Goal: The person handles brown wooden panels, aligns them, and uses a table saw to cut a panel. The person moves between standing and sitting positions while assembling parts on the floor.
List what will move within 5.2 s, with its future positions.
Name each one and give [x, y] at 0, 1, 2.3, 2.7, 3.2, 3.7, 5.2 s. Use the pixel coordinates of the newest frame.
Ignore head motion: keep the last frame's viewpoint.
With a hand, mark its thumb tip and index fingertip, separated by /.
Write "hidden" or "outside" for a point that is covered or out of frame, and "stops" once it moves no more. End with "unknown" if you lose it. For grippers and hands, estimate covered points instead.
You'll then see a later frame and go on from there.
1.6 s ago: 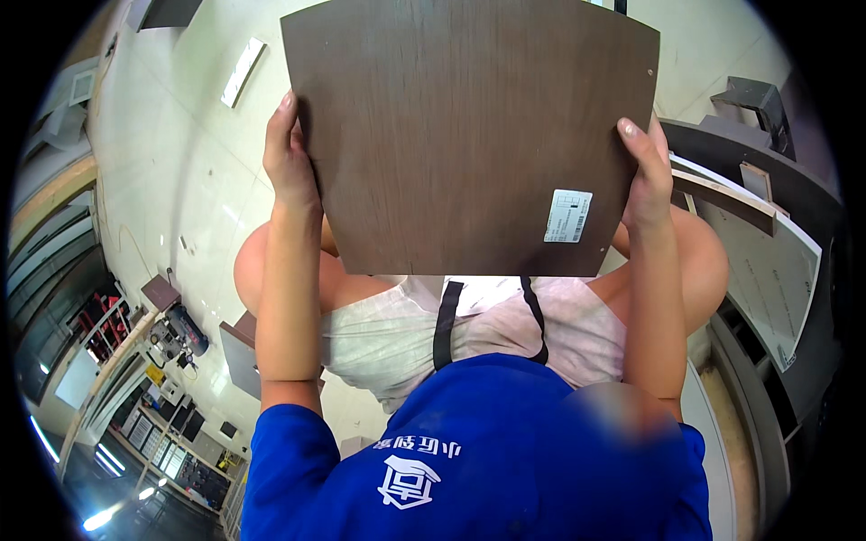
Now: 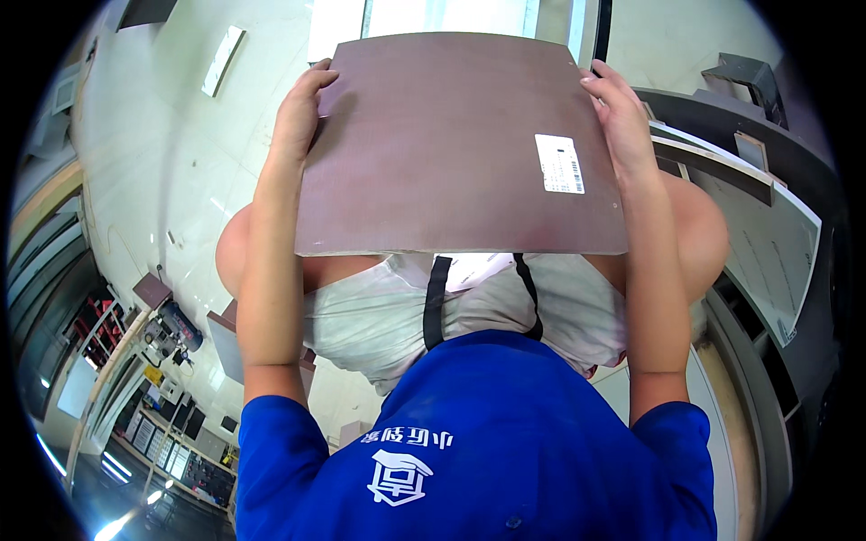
brown wooden panel with white label: [457, 146] [457, 93] [460, 86] [458, 83] [457, 86] [459, 86] [549, 173]
left hand: [328, 71]/[333, 62] [283, 75]/[291, 26] [267, 83]/[332, 57] [258, 77]/[340, 49] [266, 79]/[338, 54] [270, 78]/[338, 53] [350, 231]/[373, 150]
right hand: [586, 76]/[590, 64] [627, 65]/[584, 60] [631, 65]/[594, 61] [630, 62]/[592, 59] [621, 62]/[586, 57] [619, 62]/[586, 57] [734, 181]/[686, 137]

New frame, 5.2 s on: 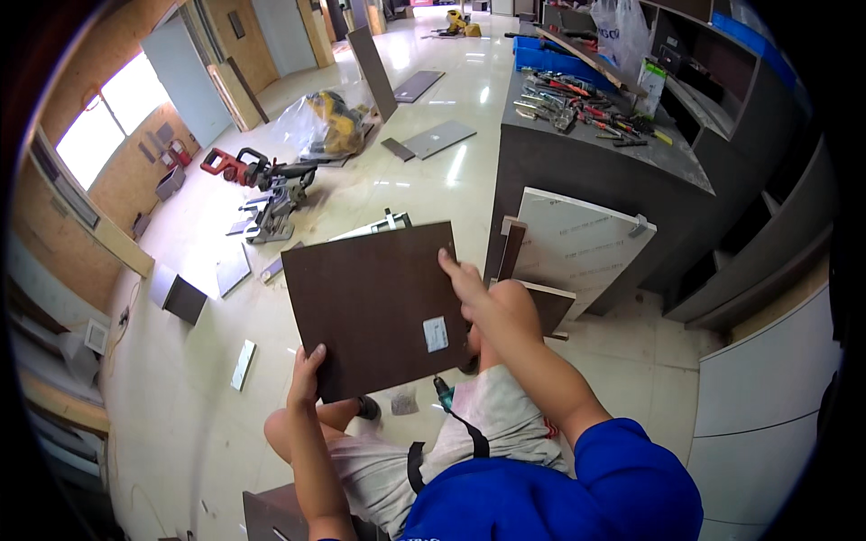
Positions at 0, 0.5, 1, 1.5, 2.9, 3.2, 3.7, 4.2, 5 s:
brown wooden panel with white label: [379, 308] [325, 290] [321, 342] outside [377, 531] [381, 536] outside outside outside
left hand: [319, 343]/[326, 329] [296, 347]/[306, 334] [331, 403]/[332, 388] outside outside outside outside outside outside
right hand: [444, 249]/[436, 261] [500, 290]/[496, 276] [407, 326]/[396, 312] [331, 515]/[308, 498] [375, 499]/[373, 493] [376, 502]/[375, 496] [373, 522]/[363, 511] outside [358, 505]/[356, 498]

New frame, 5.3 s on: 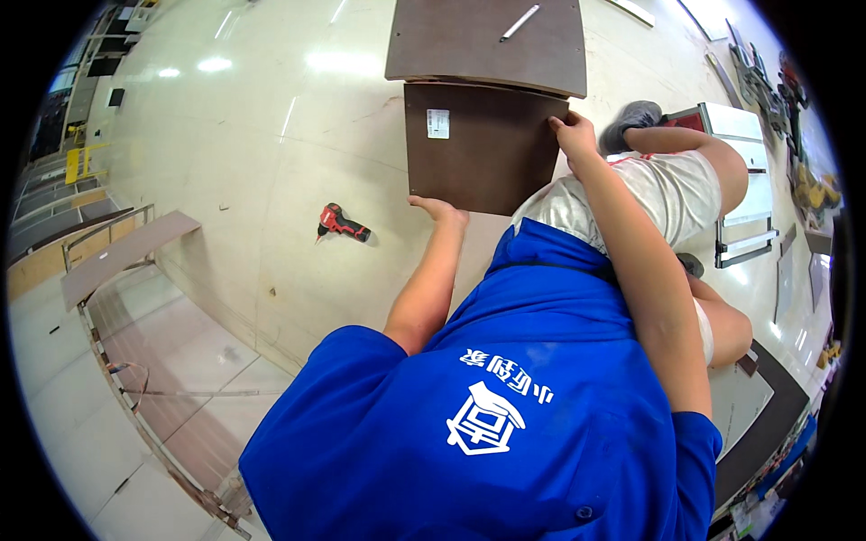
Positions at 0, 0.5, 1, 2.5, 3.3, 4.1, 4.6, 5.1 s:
brown wooden panel with white label: [480, 146] [479, 148] [480, 150] [408, 186] [762, 222] hidden hidden hidden
left hand: [408, 197]/[432, 168] [409, 196]/[435, 167] [410, 197]/[436, 169] [329, 233]/[351, 207] [756, 143]/[741, 152] unknown
right hand: [549, 118]/[550, 115] [551, 117]/[552, 115] [549, 117]/[551, 115] [500, 165]/[507, 150] [777, 264]/[770, 260] unknown

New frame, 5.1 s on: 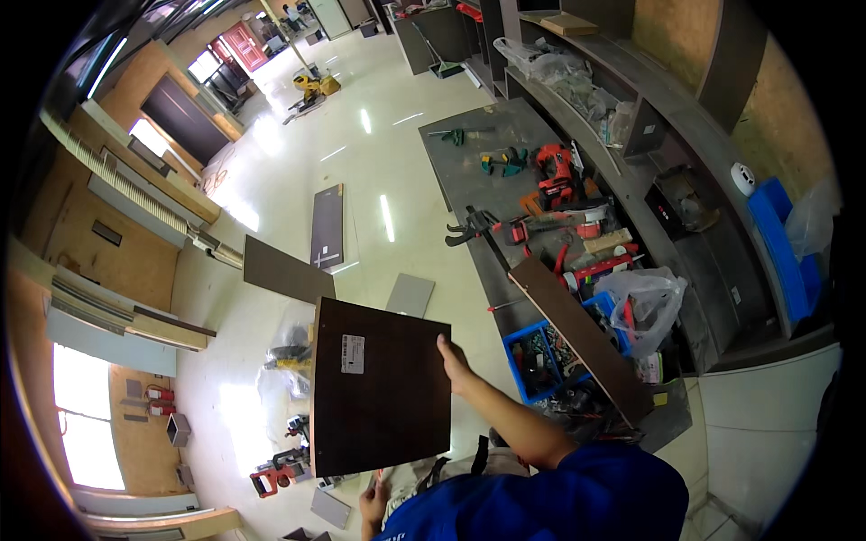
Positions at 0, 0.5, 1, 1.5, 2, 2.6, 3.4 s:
brown wooden panel with white label: [382, 387] [392, 262] [351, 185] [317, 138] [335, 85] [358, 90] [399, 76]
green combination square with metal ruler: [451, 135] [451, 135] [451, 135] [451, 135] [456, 130] [459, 140] [470, 136]
left hand: [377, 483]/[382, 491] [339, 260]/[350, 255] [310, 195]/[312, 195] [307, 154]/[319, 150] [344, 95]/[348, 90] [354, 98]/[357, 97] [389, 93]/[394, 94]
right hand: [441, 335]/[426, 341] [457, 220]/[461, 218] [446, 200]/[448, 200] [402, 206]/[406, 209] [457, 161]/[476, 158] [458, 165]/[470, 168] [461, 165]/[469, 157]

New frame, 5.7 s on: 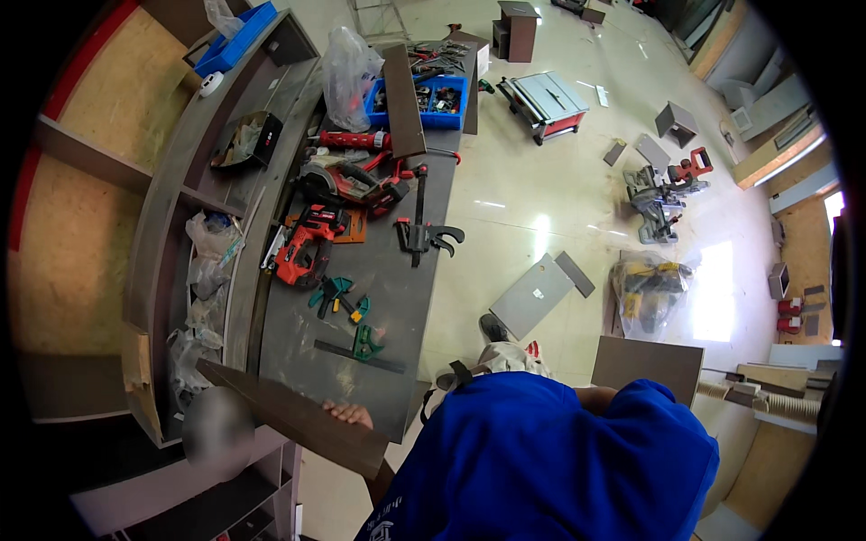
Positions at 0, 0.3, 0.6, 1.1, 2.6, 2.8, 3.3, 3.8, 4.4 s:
brown wooden panel with white label: [295, 418] [323, 404] [323, 394] [358, 245] [640, 51] [645, 53] [607, 14] [560, 16] [544, 24]
thin dark pen: hidden hidden hidden [540, 299] hidden hidden hidden [556, 13] [562, 20]
left hand: [322, 411]/[326, 408] [354, 373]/[355, 370] [347, 394]/[351, 382] [325, 323]/[337, 303] outside/[579, 2] [549, 5]/[547, 7] [581, 60]/[581, 65] [557, 13]/[557, 17] [565, 21]/[563, 25]
right hand: [560, 406]/[564, 411] [568, 396]/[573, 402] [563, 381]/[570, 385] [543, 291]/[539, 293] [649, 59]/[648, 60] [652, 57]/[652, 60] [616, 18]/[615, 20] [569, 18]/[567, 20] [555, 26]/[553, 29]

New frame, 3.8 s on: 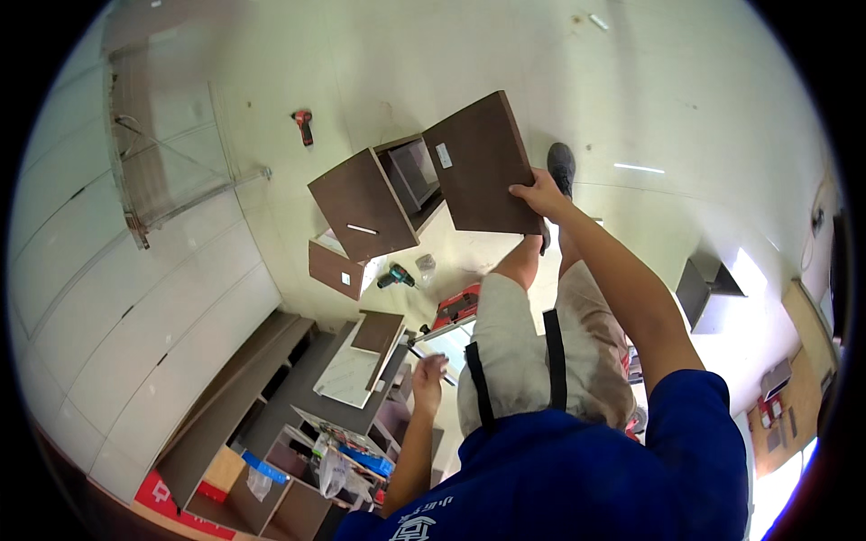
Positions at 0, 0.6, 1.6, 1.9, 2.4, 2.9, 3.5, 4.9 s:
brown wooden panel with white label: [484, 168] [449, 166] [450, 164] [448, 162] [452, 158] [505, 159] [290, 378] [366, 463]
thin dark pen: [430, 365] [444, 386] [444, 388] [441, 387] [438, 382] hidden hidden [416, 491]
left hand: [434, 360]/[438, 357] [451, 384]/[450, 381] [450, 384]/[450, 381] [448, 383]/[448, 380] [445, 378]/[444, 376] [368, 287]/[390, 260] [359, 460]/[361, 414] [411, 495]/[404, 472]
right hand: [513, 185]/[510, 175] [478, 181]/[476, 176] [484, 179]/[484, 176] [481, 178]/[480, 175] [491, 175]/[490, 171] [629, 176]/[611, 136] [262, 223]/[279, 229] [335, 453]/[329, 429]

